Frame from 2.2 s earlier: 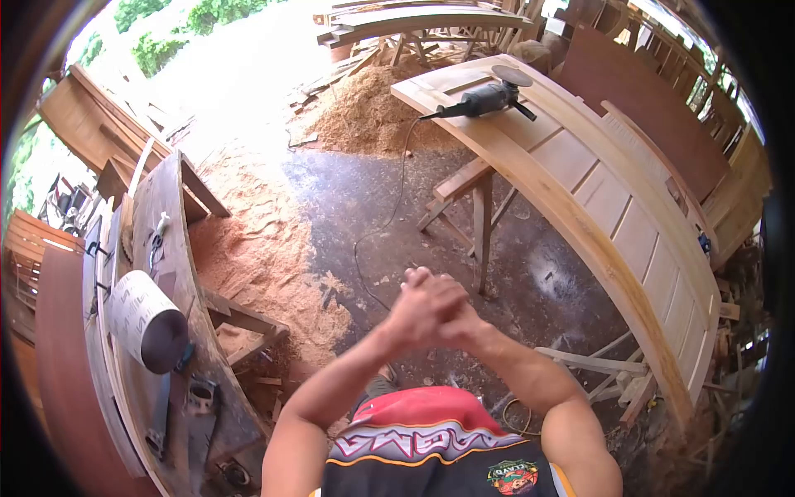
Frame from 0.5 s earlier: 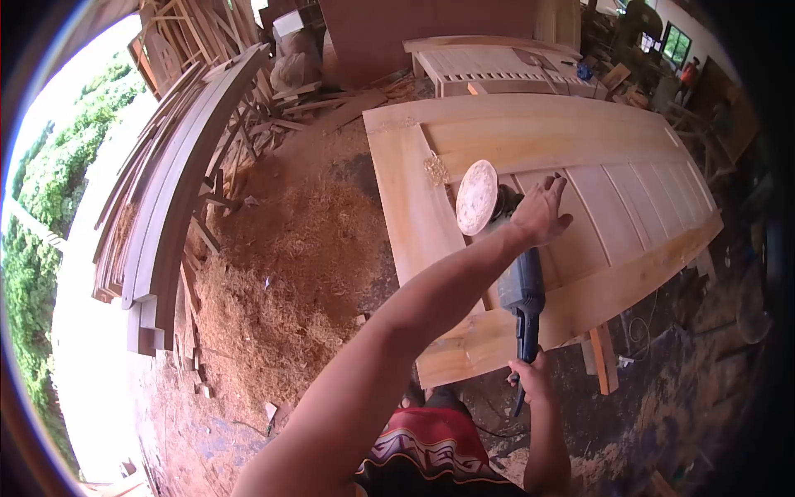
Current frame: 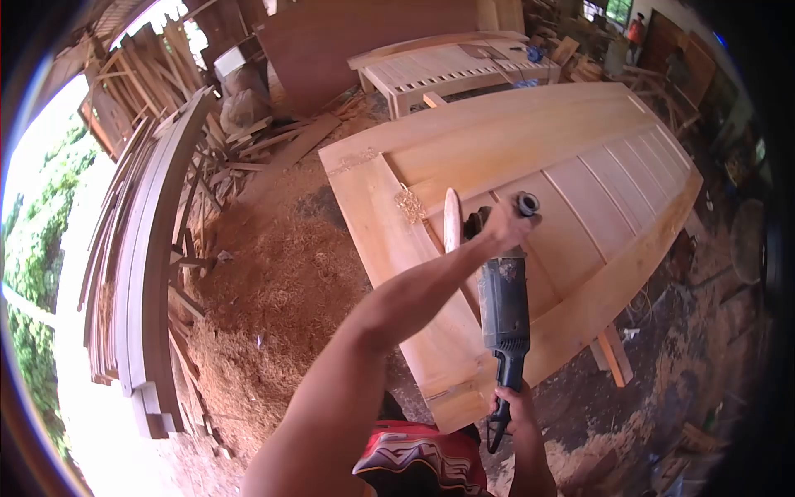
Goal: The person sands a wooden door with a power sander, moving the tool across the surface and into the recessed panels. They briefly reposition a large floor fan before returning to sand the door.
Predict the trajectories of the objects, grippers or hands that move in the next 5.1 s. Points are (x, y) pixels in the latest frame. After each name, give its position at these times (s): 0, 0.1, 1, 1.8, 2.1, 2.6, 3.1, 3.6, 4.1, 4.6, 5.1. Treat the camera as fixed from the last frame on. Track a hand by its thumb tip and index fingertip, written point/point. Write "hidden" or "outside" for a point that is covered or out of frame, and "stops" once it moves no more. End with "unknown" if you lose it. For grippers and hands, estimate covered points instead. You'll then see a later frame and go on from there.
dark teal power sander with silver head: (504, 292) (495, 299) (408, 383) (412, 366) (433, 439) (378, 279) (434, 418) (412, 328) (398, 243) (483, 421) (482, 279)
left hand: (541, 218)/(534, 214) (486, 223)/(481, 222) (376, 333)/(378, 322) (388, 305)/(393, 293) (409, 375)/(415, 362) (346, 235)/(351, 226) (403, 360)/(405, 348) (367, 267)/(371, 258) (339, 214)/(340, 206) (414, 407)/(407, 400) (412, 286)/(401, 279)
right hand: (498, 389)/(501, 379) (485, 404)/(498, 391) (354, 463)/(383, 455) (369, 440)/(412, 435) outside/(423, 494) (350, 361)/(390, 342) (388, 491)/(426, 482) (377, 408)/(415, 393) (390, 316)/(419, 288) (516, 482)/(529, 456) (539, 337)/(539, 306)

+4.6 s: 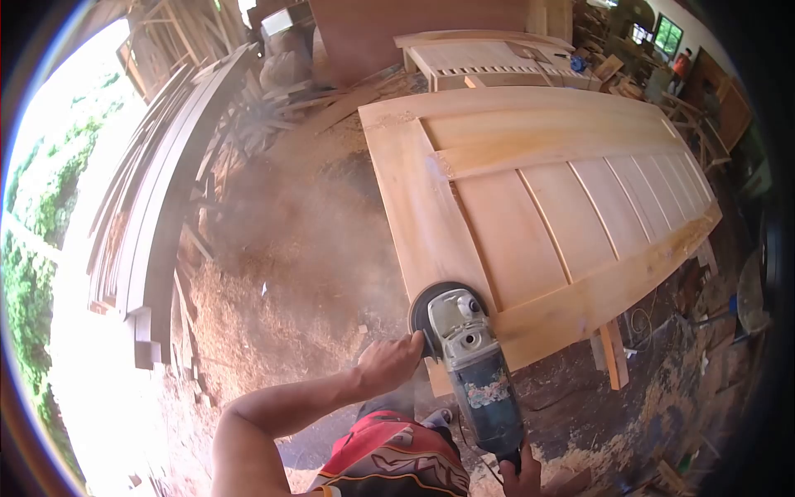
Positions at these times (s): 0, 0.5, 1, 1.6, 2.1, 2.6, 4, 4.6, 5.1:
dark teal power sander with silver head: (479, 385) (497, 239) (489, 168) (527, 247) (461, 111) (470, 168) (435, 106) (464, 162) (491, 225)
left hand: (414, 353)/(408, 345) (432, 233)/(422, 224) (426, 176)/(422, 175) (484, 285)/(469, 282) (413, 133)/(406, 130) (423, 203)/(410, 200) (385, 128)/(383, 123) unknown
right hand: (504, 458)/(520, 434) (549, 302)/(551, 273) (549, 199)/(540, 180) (598, 259)/(581, 231) (518, 125)/(507, 117) (542, 181)/(525, 166) (491, 121)/(480, 110) unknown

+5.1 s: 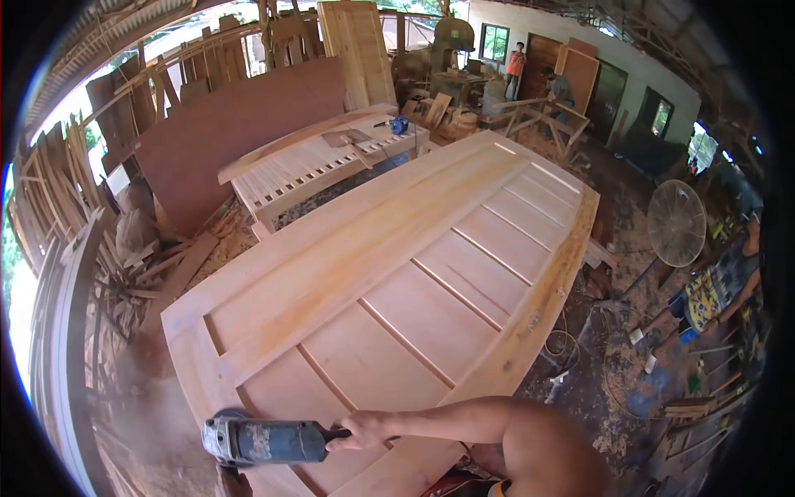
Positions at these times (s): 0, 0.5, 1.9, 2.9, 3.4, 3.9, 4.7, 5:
dark teal power sander with silver head: (266, 441) (251, 429) (274, 413) (270, 415) (268, 445) (262, 438) (271, 448) (285, 427)
left hand: (241, 477)/(226, 466) (226, 461)/(210, 446) (238, 440)/(228, 433) (232, 438)/(230, 433) (238, 475)/(234, 473) (233, 469)/(228, 463) (248, 474)/(240, 473) (253, 455)/(247, 454)
right hand: (331, 449)/(338, 434) (309, 447)/(327, 439) (337, 434)/(348, 429) (359, 439)/(317, 436) (359, 457)/(318, 463) (357, 449)/(318, 428) (357, 458)/(321, 424) (367, 438)/(320, 442)

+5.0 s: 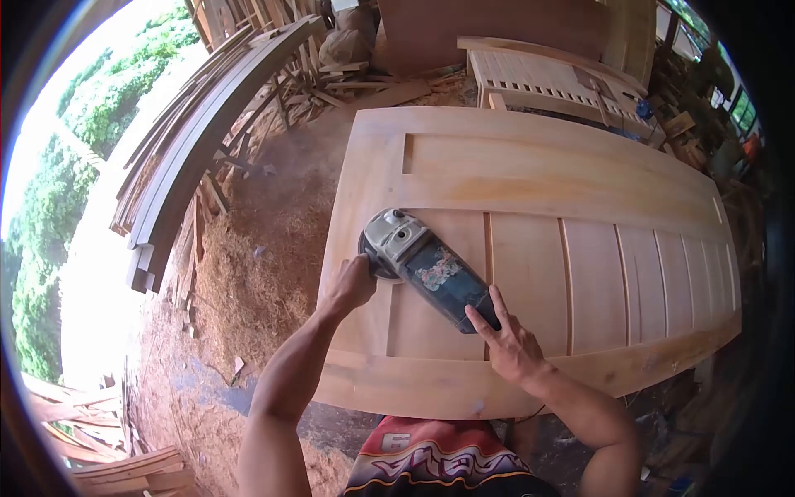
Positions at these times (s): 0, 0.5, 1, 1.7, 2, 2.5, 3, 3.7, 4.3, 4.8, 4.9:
dark teal power sander with silver head: (435, 271) (430, 173) (420, 263) (421, 124) (417, 179) (395, 216) (398, 111) (395, 220) (376, 324) (380, 151) (387, 132)
left hand: (374, 275)/(367, 270) (369, 186)/(368, 181) (337, 284)/(336, 258) (372, 141)/(373, 137) (359, 200)/(356, 194) (341, 238)/(334, 231) (354, 129)/(357, 124) (337, 250)/(331, 242) (325, 351)/(316, 343) (330, 178)/(330, 171) (339, 155)/(341, 149)
right hand: (495, 336)/(465, 307) (492, 233)/(458, 196) (488, 310)/(455, 291) (477, 166)/(446, 133) (483, 224)/(448, 194) (470, 254)/(431, 232) (452, 142)/(420, 113) (471, 257)/(429, 235) (459, 351)/(419, 345) (443, 184)/(405, 158) (445, 165)/(410, 137)

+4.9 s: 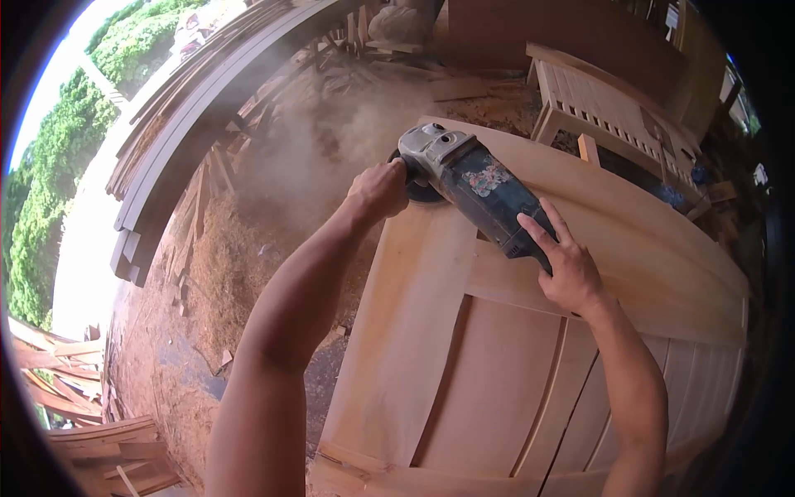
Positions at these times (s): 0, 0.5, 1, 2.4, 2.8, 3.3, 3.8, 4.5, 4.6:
dark teal power sander with silver head: (478, 183) (515, 178) (518, 370) (408, 475) outside (463, 301) (501, 167) (520, 200) (519, 217)
left hand: (392, 192)/(395, 180) (436, 175)/(434, 167) (426, 370)/(419, 357) (337, 485)/(329, 480) outside (369, 305)/(363, 290) (421, 168)/(424, 156) (427, 202)/(424, 188) (419, 221)/(416, 208)
right hand: (550, 265)/(522, 216) (577, 262)/(556, 207) (569, 433)/(555, 419) outside outside (541, 375)/(512, 348) (564, 246)/(540, 194) (585, 294)/(567, 239) (585, 319)/(568, 265)

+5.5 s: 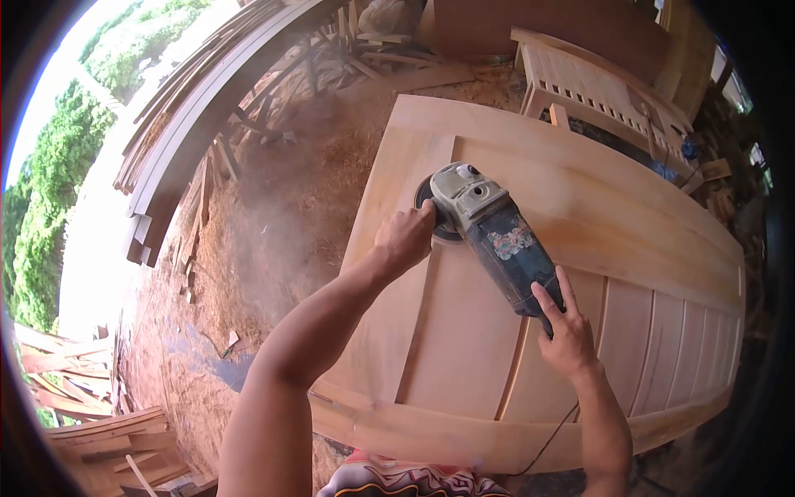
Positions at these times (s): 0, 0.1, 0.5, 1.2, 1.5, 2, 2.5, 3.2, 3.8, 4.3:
dark teal power sander with silver head: (502, 241) (500, 241) (459, 325) (465, 265) (478, 274) (419, 443) (443, 351) (440, 381) (493, 139) (447, 116)
left hand: (419, 231)/(420, 218) (414, 235)/(415, 222) (373, 335)/(368, 324) (384, 273)/(381, 258) (394, 285)/(392, 272) (353, 457)/(346, 445) (363, 362)/(357, 351) (364, 390)/(355, 378) (425, 139)/(427, 131) (383, 126)/(386, 119)
right hand: (550, 326)/(534, 284) (549, 324)/(531, 283) (525, 386)/(497, 369) (532, 323)/(516, 279) (536, 332)/(530, 284) (491, 473)/(469, 456) (509, 404)/(495, 367) (502, 429)/(490, 397) (540, 202)/(532, 146) (496, 164)/(482, 114)

